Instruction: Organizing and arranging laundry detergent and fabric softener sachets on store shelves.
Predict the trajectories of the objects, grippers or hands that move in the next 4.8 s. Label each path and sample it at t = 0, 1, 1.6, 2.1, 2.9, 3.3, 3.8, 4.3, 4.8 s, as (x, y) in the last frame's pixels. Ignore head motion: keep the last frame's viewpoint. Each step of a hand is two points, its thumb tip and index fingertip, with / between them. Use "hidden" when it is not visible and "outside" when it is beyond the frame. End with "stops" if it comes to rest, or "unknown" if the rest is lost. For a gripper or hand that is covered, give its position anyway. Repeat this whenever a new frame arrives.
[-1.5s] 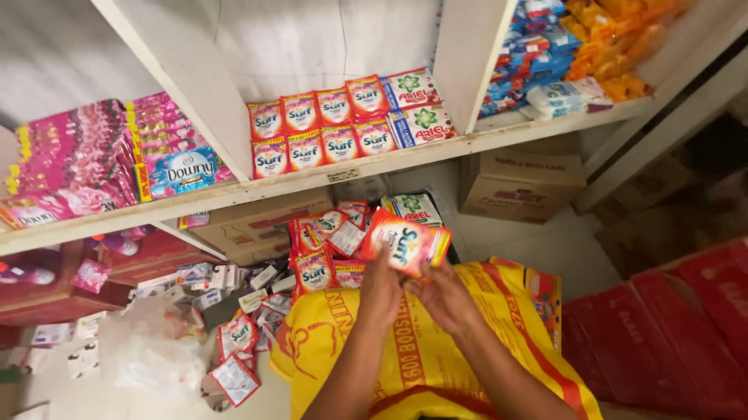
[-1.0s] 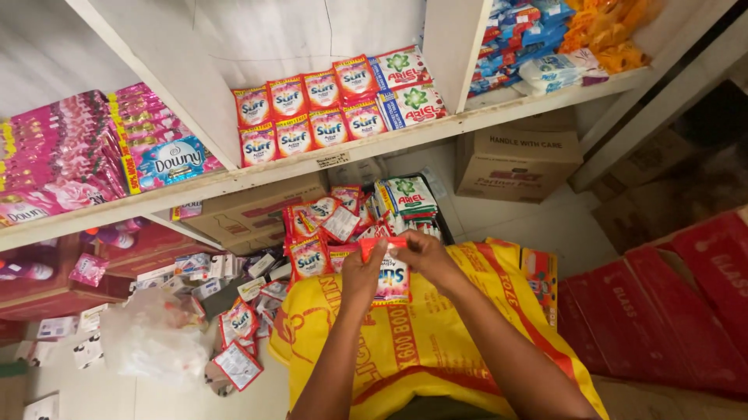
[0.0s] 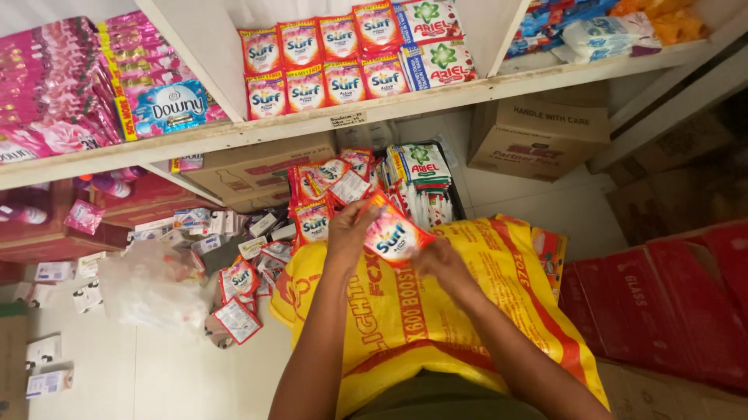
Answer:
red Surf detergent sachet bundle: (394, 233) (416, 223) (417, 225) (420, 231) (429, 227) (400, 200) (399, 194) (401, 182) (399, 191)
left hand: (374, 207)/(378, 204) (418, 241)/(419, 226) (412, 239)/(414, 227) (411, 223)/(419, 222) (438, 257)/(436, 235) (420, 226)/(416, 216) (381, 190)/(390, 188) (407, 183)/(408, 174) (395, 183)/(396, 180)
right hand: (414, 257)/(409, 247) (441, 194)/(441, 189) (438, 209)/(442, 214) (423, 201)/(420, 184) (416, 187)/(413, 181) (426, 200)/(419, 201) (420, 184)/(417, 189) (417, 168)/(415, 166) (418, 178)/(413, 175)

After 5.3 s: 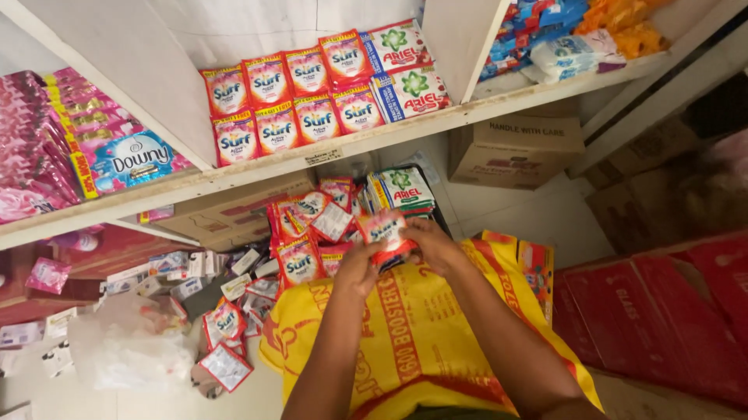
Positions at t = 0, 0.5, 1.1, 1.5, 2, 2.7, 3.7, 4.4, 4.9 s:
red Surf detergent sachet bundle: (386, 236) (382, 177) (359, 103) (361, 107) (358, 105) (355, 103) (355, 102) (359, 102) (361, 106)
left hand: (382, 246)/(382, 235) (370, 176)/(368, 168) (347, 97)/(339, 84) (350, 104)/(340, 91) (358, 112)/(349, 96) (363, 113)/(354, 98) (359, 109)/(353, 95) (359, 111)/(356, 104) (364, 108)/(353, 88)
right hand: (402, 230)/(399, 231) (400, 165)/(397, 157) (375, 86)/(376, 82) (375, 93)/(376, 78) (371, 88)/(372, 73) (367, 83)/(363, 68) (370, 93)/(362, 84) (382, 94)/(379, 94) (374, 98)/(369, 71)

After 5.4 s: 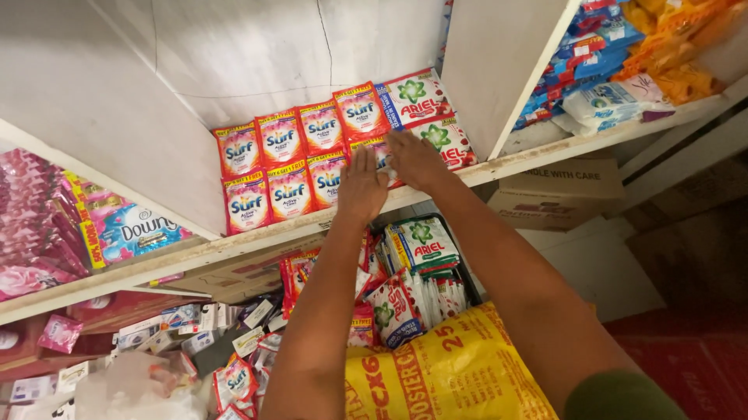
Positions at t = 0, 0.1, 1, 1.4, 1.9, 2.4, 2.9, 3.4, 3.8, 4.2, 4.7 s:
left hand: (383, 173)/(370, 151) (378, 179)/(370, 159) (381, 194)/(379, 182) (372, 185)/(370, 175) (375, 187)/(375, 179) (327, 247)/(324, 234) (293, 348)/(310, 329) (272, 357)/(288, 341) (319, 333)/(303, 337) (324, 332)/(312, 335) (312, 329)/(308, 329)
right hand: (392, 168)/(388, 147) (399, 160)/(391, 142) (386, 178)/(369, 162) (399, 178)/(393, 164) (385, 182)/(383, 167) (399, 211)/(392, 196) (373, 321)/(368, 306) (352, 342)/(352, 317) (361, 335)/(362, 317) (367, 322)/(366, 320) (377, 322)/(376, 318)

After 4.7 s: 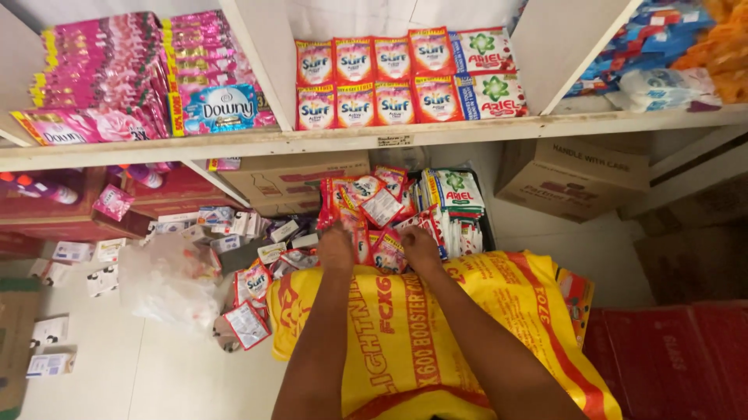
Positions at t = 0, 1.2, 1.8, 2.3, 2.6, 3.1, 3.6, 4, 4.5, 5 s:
red Surf detergent sachet bundle: (353, 233) (484, 289) (458, 309) (466, 296) (478, 316) (490, 290) (473, 309) (469, 290) (451, 237) (421, 106)
left hand: (345, 231)/(341, 230) (443, 291)/(445, 281) (415, 259)/(421, 268) (432, 272)/(434, 266) (446, 296)/(445, 274) (453, 289)/(448, 274) (428, 262)/(430, 267) (429, 249)/(429, 240) (429, 242)/(422, 238) (393, 117)/(391, 114)
right hand: (405, 237)/(404, 234) (482, 241)/(483, 238) (450, 283)/(442, 278) (458, 274)/(453, 278) (463, 262)/(451, 258) (503, 245)/(489, 239) (464, 250)/(453, 254) (464, 235)/(454, 243) (457, 195)/(448, 208) (437, 115)/(429, 124)

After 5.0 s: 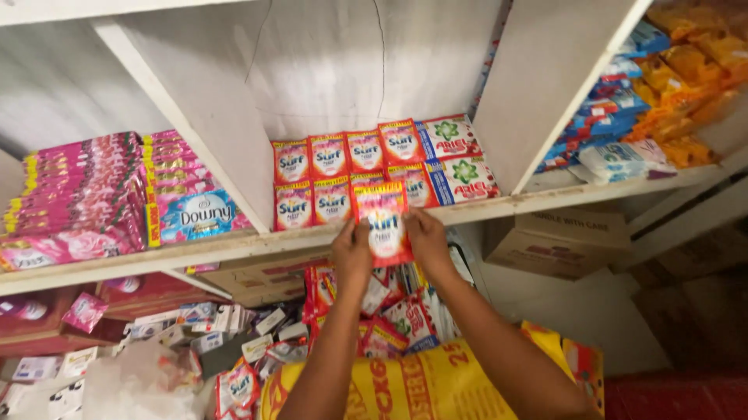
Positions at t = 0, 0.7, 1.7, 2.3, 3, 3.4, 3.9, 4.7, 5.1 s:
red Surf detergent sachet bundle: (383, 223) (367, 145) (362, 150) (363, 151) (363, 150) (363, 152) (363, 152) (363, 148) (370, 161)
left hand: (364, 222)/(363, 218) (348, 146)/(345, 134) (363, 164)/(353, 147) (370, 179)/(363, 160) (378, 182)/(363, 160) (379, 185)/(371, 157) (377, 184)/(374, 160) (373, 174)/(367, 162) (358, 219)/(355, 203)
right hand: (407, 215)/(400, 225) (388, 131)/(385, 130) (372, 158)/(366, 143) (378, 182)/(368, 159) (368, 168)/(362, 156) (378, 158)/(372, 139) (384, 156)/(390, 138) (373, 169)/(370, 154) (394, 236)/(387, 225)

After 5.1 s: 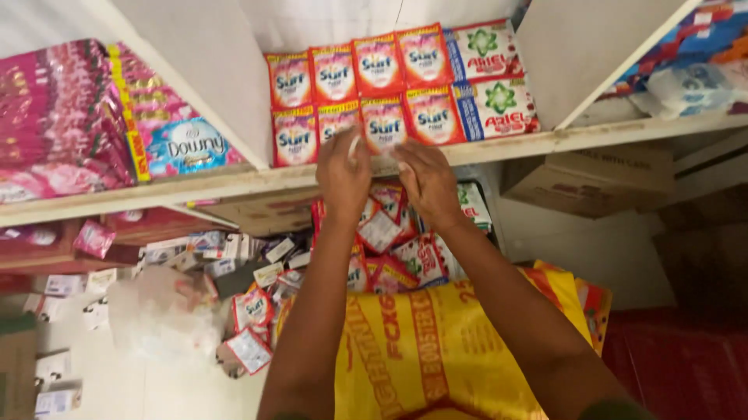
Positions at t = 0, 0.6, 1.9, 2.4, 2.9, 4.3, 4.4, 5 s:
red Surf detergent sachet bundle: (358, 210) (358, 210) (417, 285) (444, 285) (462, 329) (431, 305) (417, 296) (418, 311)
left hand: (360, 147)/(357, 126) (348, 237)/(346, 229) (402, 302)/(408, 290) (447, 310)/(449, 292) (467, 365)/(469, 340) (440, 321)/(444, 318) (413, 303)/(421, 306) (422, 313)/(420, 297)
right hand: (403, 169)/(395, 155) (420, 265)/(418, 262) (435, 251)/(419, 240) (466, 286)/(470, 280) (482, 308)/(480, 293) (491, 296)/(482, 292) (464, 324)/(453, 322) (452, 331)/(445, 331)

